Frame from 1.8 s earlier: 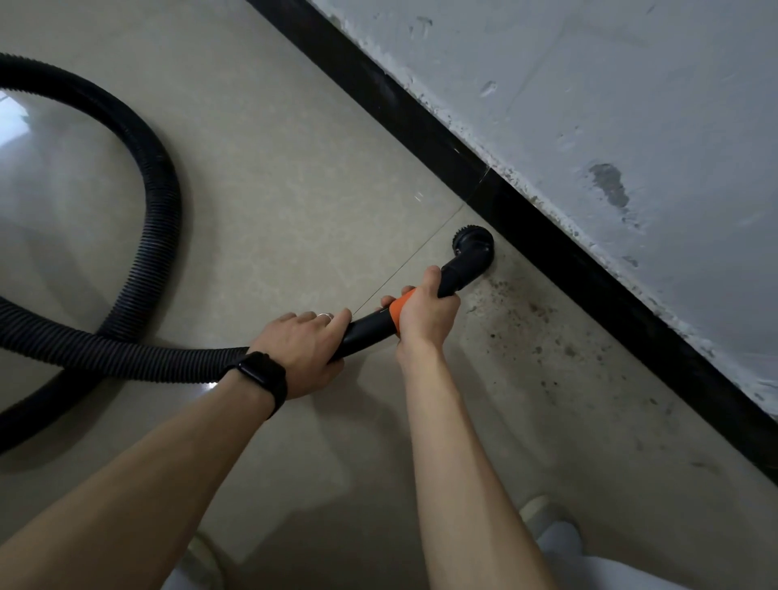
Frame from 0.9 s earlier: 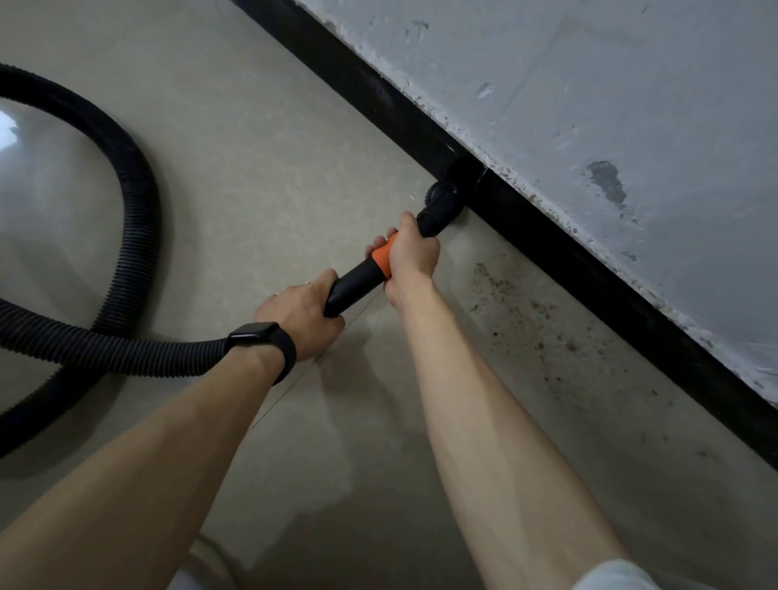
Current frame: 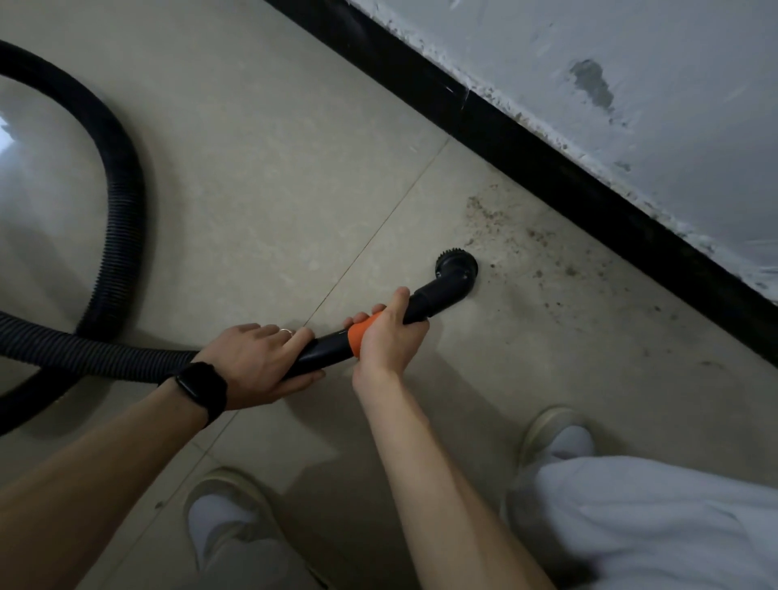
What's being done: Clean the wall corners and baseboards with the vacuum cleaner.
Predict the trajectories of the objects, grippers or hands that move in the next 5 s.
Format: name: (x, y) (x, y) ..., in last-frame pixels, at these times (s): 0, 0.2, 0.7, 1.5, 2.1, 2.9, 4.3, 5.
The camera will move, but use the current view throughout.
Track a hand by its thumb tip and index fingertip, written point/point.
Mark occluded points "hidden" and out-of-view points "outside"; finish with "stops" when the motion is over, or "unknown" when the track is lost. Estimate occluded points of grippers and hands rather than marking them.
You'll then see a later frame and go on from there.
black vacuum hose with brush nozzle: (326, 350) (341, 337) (353, 321) (386, 285) (393, 259) (309, 357) (456, 420) (379, 361)
left hand: (320, 370)/(298, 346) (338, 357)/(314, 334) (351, 341)/(331, 317) (380, 308)/(353, 291) (398, 275)/(364, 263) (310, 374)/(285, 357) (462, 444)/(428, 417) (379, 386)/(352, 367)
right hand: (397, 292)/(393, 303) (407, 274)/(403, 288) (414, 256)/(411, 269) (437, 222)/(433, 234) (448, 198)/(443, 211) (381, 305)/(385, 314) (527, 365)/(519, 377) (433, 295)/(434, 306)

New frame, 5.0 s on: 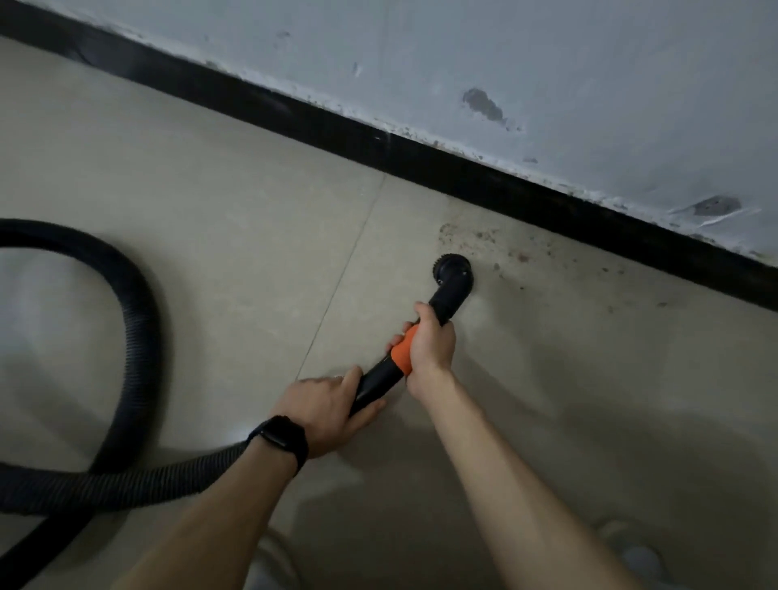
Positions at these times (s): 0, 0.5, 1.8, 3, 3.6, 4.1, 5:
black vacuum hose with brush nozzle: (378, 380) (400, 329) (380, 277) (472, 395) (430, 377) (408, 370) (394, 332)
left hand: (384, 400)/(355, 391) (406, 347)/(370, 344) (384, 284)/(355, 301) (476, 412)/(441, 391) (440, 393)/(405, 381) (416, 386)/(382, 374) (398, 347)/(369, 338)
right hand: (410, 307)/(414, 317) (418, 266)/(420, 276) (411, 227)/(407, 236) (527, 347)/(520, 359) (483, 323)/(478, 333) (457, 311)/(454, 321) (430, 274)/(431, 282)

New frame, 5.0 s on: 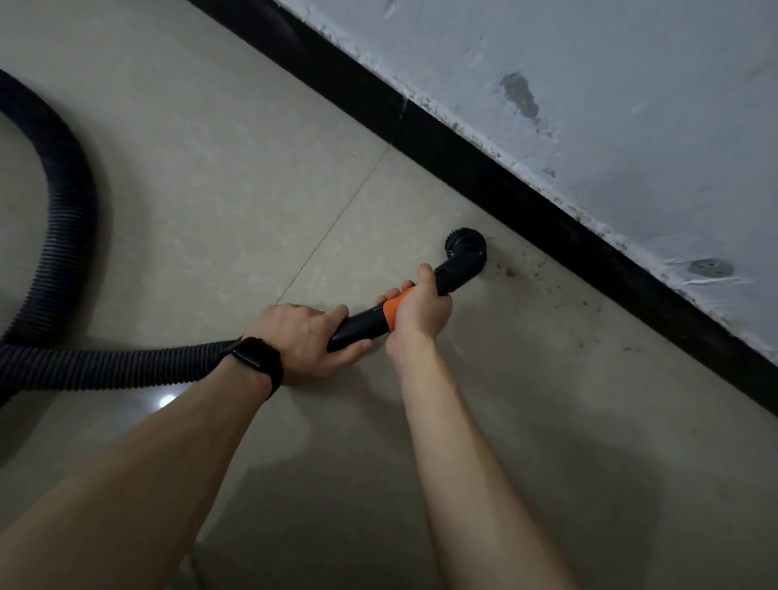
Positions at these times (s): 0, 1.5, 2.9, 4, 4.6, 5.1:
black vacuum hose with brush nozzle: (362, 326) (354, 346) (397, 328) (387, 313) (405, 380) (413, 362)
left hand: (365, 346)/(332, 328) (355, 371)/(324, 348) (403, 346)/(368, 329) (395, 333)/(356, 325) (417, 406)/(379, 379) (429, 383)/(388, 364)
right hand: (415, 271)/(413, 279) (419, 293)/(410, 304) (448, 277)/(441, 286) (441, 262)/(430, 273) (469, 330)/(459, 338) (477, 311)/(468, 321)

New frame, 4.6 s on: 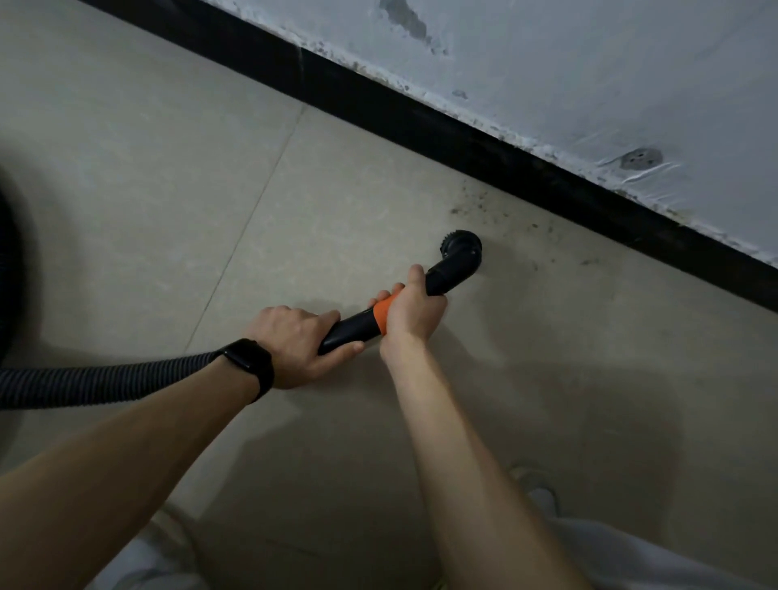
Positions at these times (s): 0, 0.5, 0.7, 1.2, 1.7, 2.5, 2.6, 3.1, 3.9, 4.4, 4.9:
black vacuum hose with brush nozzle: (354, 330) (360, 311) (360, 307) (362, 286) (376, 264) (335, 285) (343, 305) (433, 339) (398, 321) (397, 300) (403, 278)
left hand: (356, 348)/(328, 333) (369, 326)/(334, 318) (367, 322)/(333, 315) (368, 295)/(335, 295) (385, 272)/(348, 275) (339, 296)/(311, 299) (352, 316)/(320, 313) (443, 356)/(405, 339) (407, 338)/(370, 323) (405, 314)/(370, 306) (411, 291)/(375, 285)
right hand: (412, 270)/(408, 282) (417, 250)/(414, 263) (413, 246)/(409, 259) (416, 227)/(412, 242) (422, 206)/(417, 218) (385, 219)/(385, 238) (401, 240)/(399, 256) (493, 292)/(481, 303) (448, 264)/(444, 273) (439, 242)/(438, 251) (443, 221)/(441, 233)

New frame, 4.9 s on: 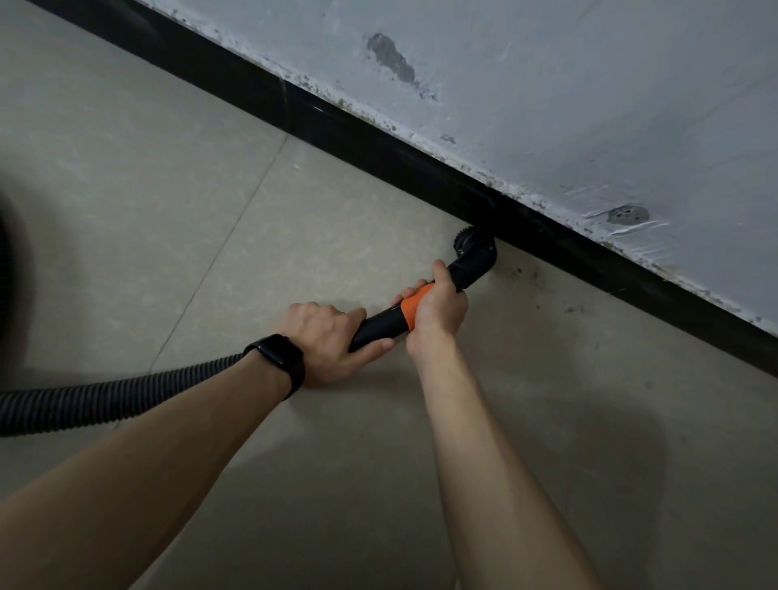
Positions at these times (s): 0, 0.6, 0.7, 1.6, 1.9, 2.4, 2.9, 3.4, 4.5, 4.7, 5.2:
black vacuum hose with brush nozzle: (382, 325) (360, 307) (346, 312) (401, 365) (402, 354) (409, 337) (409, 323) (355, 314) (559, 464) (588, 466) (495, 437)
left hand: (389, 344)/(351, 332) (366, 321)/(328, 321) (353, 327)/(317, 328) (410, 387)/(372, 367) (414, 373)/(374, 357) (422, 357)/(381, 342) (422, 339)/(380, 330) (365, 332)/(320, 329) (546, 496)/(539, 454) (578, 495)/(576, 448) (484, 467)/(482, 427)
right hand: (427, 265)/(425, 276) (408, 244)/(401, 256) (396, 245)/(390, 260) (453, 308)/(450, 321) (453, 294)/(449, 304) (457, 278)/(452, 288) (455, 263)/(449, 274) (398, 248)/(397, 263) (622, 423)/(614, 433) (654, 426)/(647, 440) (537, 376)/(540, 383)

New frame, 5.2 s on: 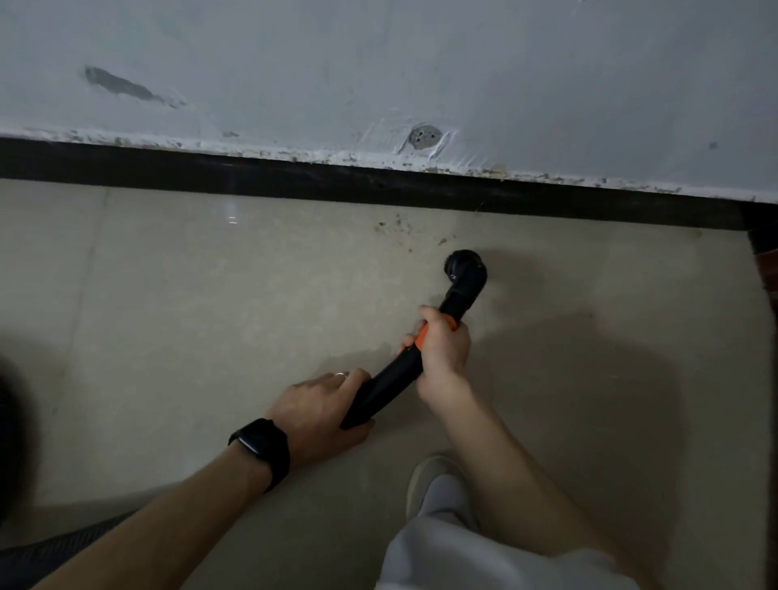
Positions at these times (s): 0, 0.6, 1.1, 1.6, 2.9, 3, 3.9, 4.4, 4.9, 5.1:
black vacuum hose with brush nozzle: (387, 383) (341, 372) (315, 341) (259, 327) (389, 345) (387, 348) (345, 328) (261, 330) (389, 374) (400, 357)
left hand: (374, 414)/(367, 380) (329, 405)/(321, 370) (301, 369)/(293, 327) (239, 364)/(229, 328) (372, 374)/(366, 326) (369, 377)/(362, 331) (333, 359)/(324, 321) (241, 372)/(232, 343) (352, 403)/(359, 370) (366, 390)/(369, 360)
right hand: (413, 313)/(421, 318) (358, 301)/(368, 302) (333, 273)/(344, 275) (281, 260)/(296, 263) (415, 278)/(419, 291) (410, 280)/(416, 292) (368, 259)/(376, 268) (291, 252)/(308, 265) (428, 313)/(430, 325) (433, 294)/(434, 309)

